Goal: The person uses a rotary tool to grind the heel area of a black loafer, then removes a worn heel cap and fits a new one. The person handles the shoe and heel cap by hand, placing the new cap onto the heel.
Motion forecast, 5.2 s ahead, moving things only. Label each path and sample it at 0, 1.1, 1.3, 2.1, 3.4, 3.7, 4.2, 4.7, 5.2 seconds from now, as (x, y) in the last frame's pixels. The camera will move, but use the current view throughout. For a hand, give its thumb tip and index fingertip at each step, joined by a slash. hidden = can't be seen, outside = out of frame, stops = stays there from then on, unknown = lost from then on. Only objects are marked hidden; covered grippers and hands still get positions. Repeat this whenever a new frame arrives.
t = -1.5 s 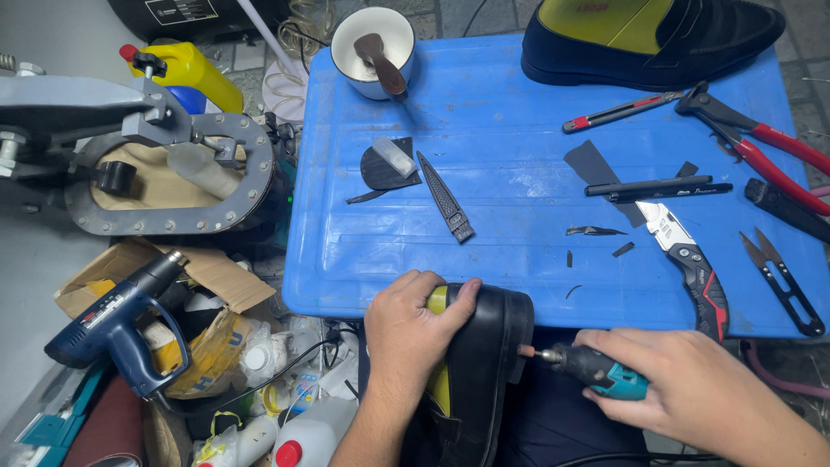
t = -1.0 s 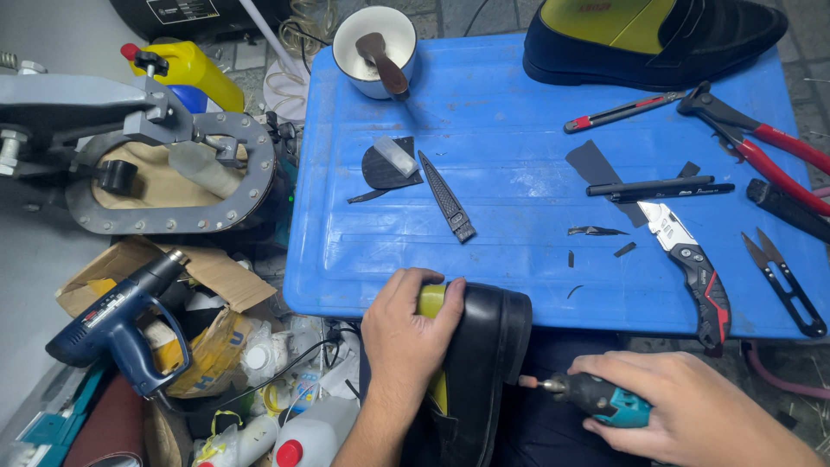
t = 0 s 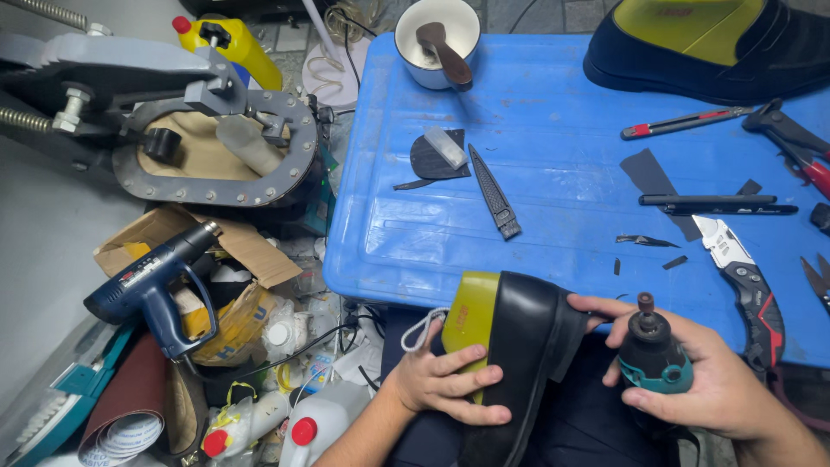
black loafer with yellow last inside: (508, 363) (485, 372) (469, 364) (477, 360) stops
teal Makita rotary tool: (655, 361) (685, 346) (683, 332) (667, 310) (655, 336) (651, 334) (646, 351) (649, 333) (651, 334)
left hand: (492, 392)/(511, 416) (491, 359)/(506, 277) (479, 369)/(490, 272) (487, 377)/(504, 288) (489, 378)/(503, 292) stops
right hand: (623, 391)/(613, 341) (642, 363)/(636, 297) (612, 344)/(600, 279) (616, 337)/(593, 264) (594, 356)/(575, 290) (598, 357)/(574, 292) (595, 369)/(567, 301) (595, 357)/(577, 288) (596, 358)/(576, 293)

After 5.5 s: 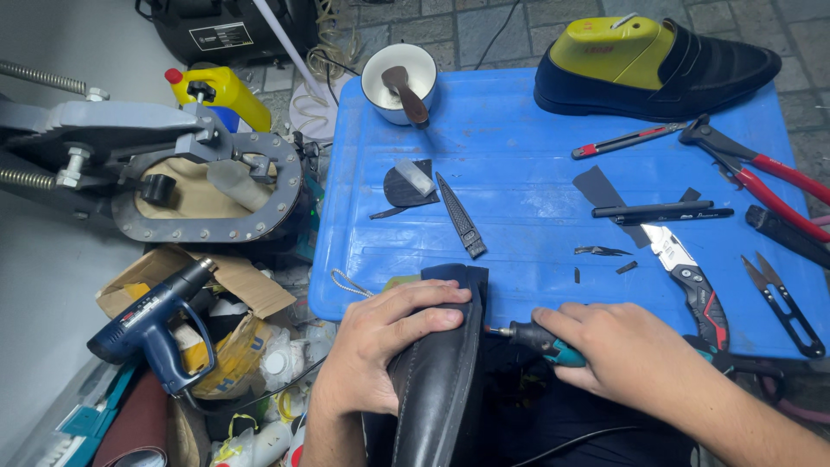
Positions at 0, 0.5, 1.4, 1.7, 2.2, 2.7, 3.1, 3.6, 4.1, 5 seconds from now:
teal Makita rotary tool: (602, 352) (600, 351) (601, 347) (613, 322) (606, 335) (602, 340) (599, 338) (598, 348) (597, 356) (605, 321)
right hand: (551, 373)/(530, 311) (553, 372)/(534, 313) (560, 372)/(538, 317) (573, 346)/(557, 284) (563, 360)/(542, 299) (558, 366)/(534, 308) (551, 360)/(531, 304) (556, 368)/(537, 314) (555, 374)/(532, 319) (563, 344)/(546, 281)

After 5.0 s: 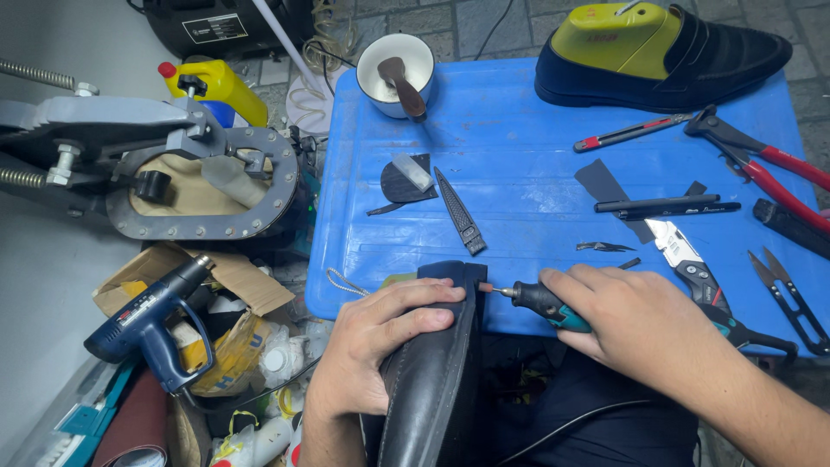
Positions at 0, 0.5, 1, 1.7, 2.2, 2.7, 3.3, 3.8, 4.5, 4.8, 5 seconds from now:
black loafer with yellow last inside: (432, 366) (433, 366) (431, 366) (422, 372) (370, 352) (384, 371) (387, 368) (387, 369) (392, 369) (396, 368) (401, 366)
teal Makita rotary tool: (607, 318) (604, 325) (603, 327) (595, 342) (593, 338) (568, 335) (575, 326) (570, 331) (570, 334) (575, 304) (576, 315)
left hand: (445, 390)/(449, 313) (448, 399)/(450, 315) (447, 400)/(451, 314) (438, 384)/(442, 304) (386, 337)/(373, 275) (398, 370)/(399, 296) (405, 365)/(403, 298) (404, 376)/(404, 301) (414, 369)/(413, 303) (410, 372)/(415, 302) (409, 377)/(418, 304)
right hand: (564, 341)/(547, 277) (561, 350)/(541, 290) (558, 352)/(539, 296) (551, 362)/(528, 309) (557, 366)/(548, 309) (530, 352)/(512, 289) (533, 351)/(506, 289) (531, 356)/(507, 299) (532, 359)/(507, 300) (532, 326)/(513, 264) (540, 338)/(522, 278)

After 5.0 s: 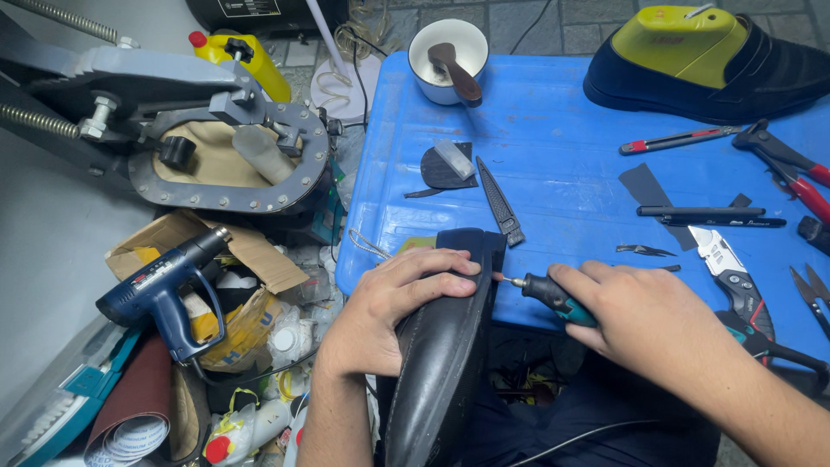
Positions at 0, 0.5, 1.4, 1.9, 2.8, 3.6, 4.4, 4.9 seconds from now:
teal Makita rotary tool: (612, 315) (617, 302) (615, 310) (616, 321) (611, 334) (610, 332) (615, 328) (618, 318)
right hand: (573, 336)/(558, 275) (574, 321)/(568, 266) (573, 329)/(563, 270) (577, 341)/(557, 281) (568, 351)/(544, 292) (561, 351)/(544, 291) (571, 345)/(554, 285) (573, 339)/(559, 279)

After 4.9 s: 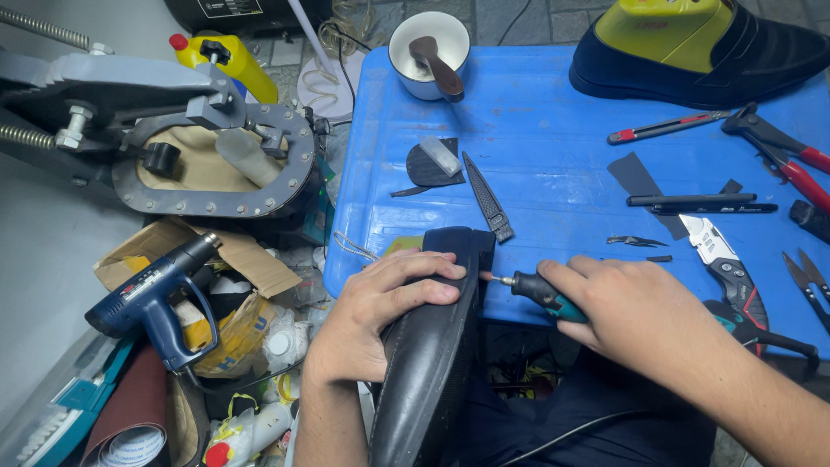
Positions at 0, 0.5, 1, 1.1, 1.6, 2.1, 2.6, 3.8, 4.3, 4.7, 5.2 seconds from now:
black loafer with yellow last inside: (431, 348) (429, 349) (421, 350) (402, 349) (388, 336) (413, 312) (440, 252) (439, 246) (439, 246) (439, 246) (438, 234)
teal Makita rotary tool: (607, 309) (608, 307) (592, 347) (588, 352) (630, 354) (618, 336) (615, 305) (616, 290) stops
left hand: (439, 365)/(453, 295) (435, 362)/(452, 292) (434, 357)/(436, 290) (423, 344)/(415, 281) (406, 329)/(342, 267) (394, 373)/(390, 293) (416, 208)/(406, 192) (597, 375)/(575, 333) (600, 453)/(609, 435) (512, 319)/(511, 299) (484, 254)/(470, 227)
right hand: (563, 331)/(547, 272) (562, 328)/(548, 270) (569, 370)/(537, 321) (570, 384)/(539, 338) (640, 349)/(612, 301) (636, 319)/(604, 277) (639, 270)/(610, 238) (643, 245)/(612, 228) (640, 248)/(612, 229) (630, 254)/(605, 231) (629, 256)/(604, 238)

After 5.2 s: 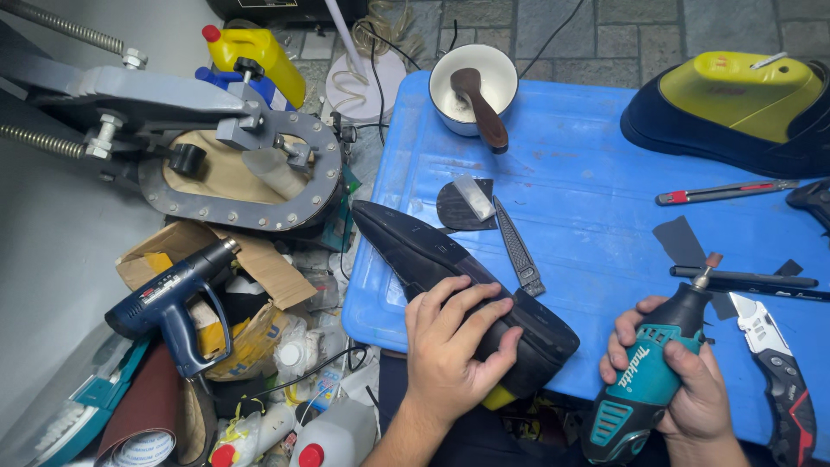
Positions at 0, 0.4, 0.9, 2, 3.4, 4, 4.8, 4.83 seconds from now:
black loafer with yellow last inside: (467, 296) (469, 292) (469, 294) hidden (446, 334) (442, 415) (455, 419) (455, 419)
teal Makita rotary tool: (648, 375) (643, 375) (640, 376) (637, 376) (621, 300) stops
right hand: (676, 342)/(646, 312) (667, 347)/(642, 314) (662, 350)/(638, 312) (648, 350)/(634, 311) (542, 369)/(532, 340) (568, 408)/(554, 378) (583, 398)/(569, 387) (583, 398)/(569, 387)

